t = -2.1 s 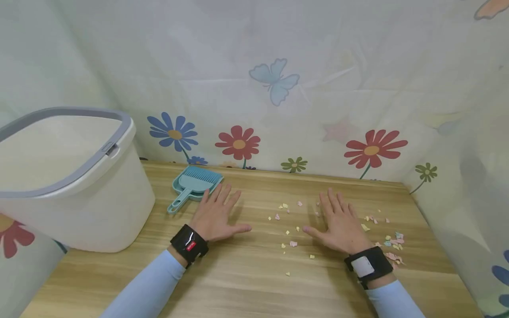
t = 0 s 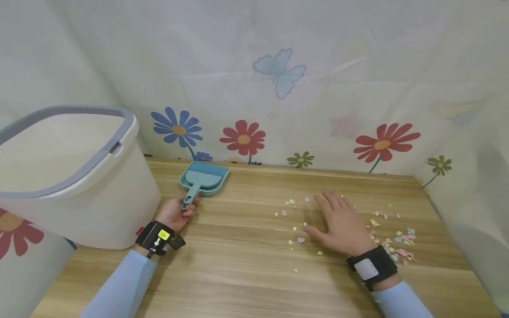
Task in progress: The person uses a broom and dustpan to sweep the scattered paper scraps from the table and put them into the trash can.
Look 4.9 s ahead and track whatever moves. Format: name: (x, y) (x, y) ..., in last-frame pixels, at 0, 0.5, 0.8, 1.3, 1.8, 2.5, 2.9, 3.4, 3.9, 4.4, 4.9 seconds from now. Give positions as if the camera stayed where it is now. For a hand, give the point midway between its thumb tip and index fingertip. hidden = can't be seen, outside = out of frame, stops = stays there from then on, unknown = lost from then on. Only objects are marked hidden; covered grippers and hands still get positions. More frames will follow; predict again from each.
light blue plastic dustpan: (204, 180) (227, 197) (238, 216) (242, 223) (237, 220) (242, 223) (242, 223) (241, 225) (244, 227) (254, 225) (257, 226)
small blue hand broom: (203, 178) (226, 195) (237, 216) (243, 221) (243, 219) (299, 261) (301, 265) (306, 227) (305, 207) (302, 203) (299, 209)
left hand: (200, 191) (221, 214) (231, 233) (235, 244) (223, 238) (224, 227) (223, 227) (221, 228) (224, 228) (236, 227) (237, 231)
right hand: (311, 209) (244, 231) (228, 250) (228, 256) (249, 220) (315, 221) (308, 233) (314, 202) (315, 187) (313, 201) (311, 205)

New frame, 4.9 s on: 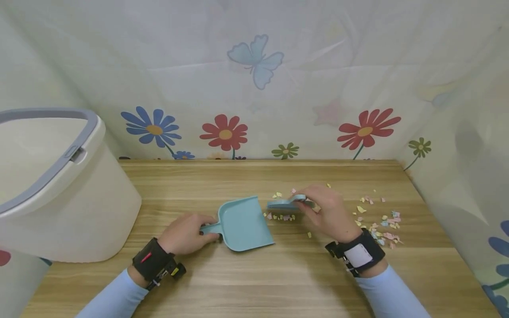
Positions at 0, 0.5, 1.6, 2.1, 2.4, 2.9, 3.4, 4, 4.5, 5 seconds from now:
small blue hand broom: (285, 204) (323, 217) (282, 200) (273, 198) (261, 208) (287, 196) (279, 192) (276, 203) (306, 184) (297, 189)
pastel paper scraps: (281, 216) (280, 215) (248, 222) stops
right hand: (297, 199) (331, 199) (294, 191) (282, 200) (273, 209) (296, 188) (287, 194) (287, 194) (313, 180) (304, 183)

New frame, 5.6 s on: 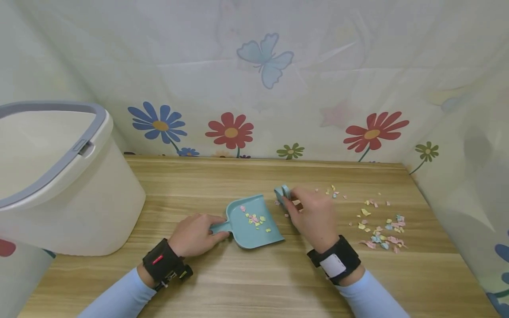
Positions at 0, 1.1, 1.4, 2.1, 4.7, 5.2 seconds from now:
small blue hand broom: (282, 196) (287, 207) (292, 205) (278, 206) (331, 265) (331, 265)
right hand: (287, 196) (295, 190) (299, 188) (288, 194) (347, 238) (347, 239)

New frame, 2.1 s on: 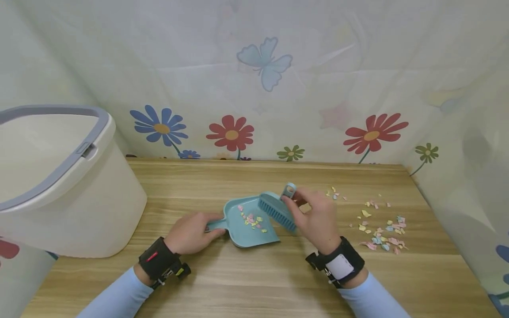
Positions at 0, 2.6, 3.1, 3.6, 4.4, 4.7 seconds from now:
light blue plastic dustpan: (250, 222) hidden hidden (116, 126) (221, 194) (232, 203)
small blue hand broom: (278, 208) (332, 266) (331, 267) (330, 268) (330, 210) (319, 195)
right hand: (288, 196) (348, 240) (348, 240) (348, 240) (334, 199) (324, 186)

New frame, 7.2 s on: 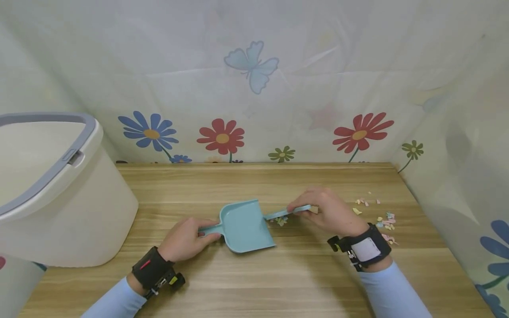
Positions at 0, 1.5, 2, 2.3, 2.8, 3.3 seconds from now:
light blue plastic dustpan: (246, 227) (248, 228) (247, 228) (244, 228) (244, 223) (223, 196)
small blue hand broom: (283, 214) (279, 212) (275, 203) (249, 222) (285, 215) (326, 244)
pastel paper scraps: (280, 220) (237, 221) (237, 222) (235, 223) (230, 221) (208, 198)
left hand: (226, 226) (228, 228) (227, 228) (227, 228) (225, 223) (200, 209)
right hand: (296, 208) (288, 193) (278, 202) (255, 220) (293, 205) (338, 220)

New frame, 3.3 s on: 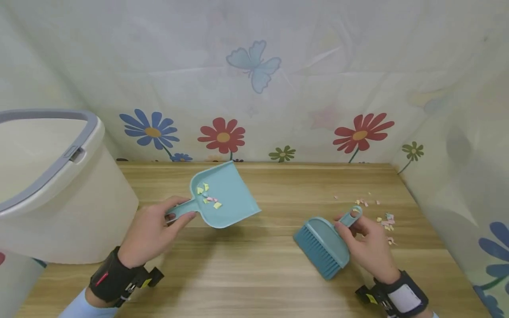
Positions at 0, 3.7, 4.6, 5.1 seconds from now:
light blue plastic dustpan: (224, 195) hidden (249, 223) (258, 227)
small blue hand broom: (326, 244) (334, 257) (333, 257) (342, 253)
right hand: (338, 219) (351, 231) (350, 232) (359, 232)

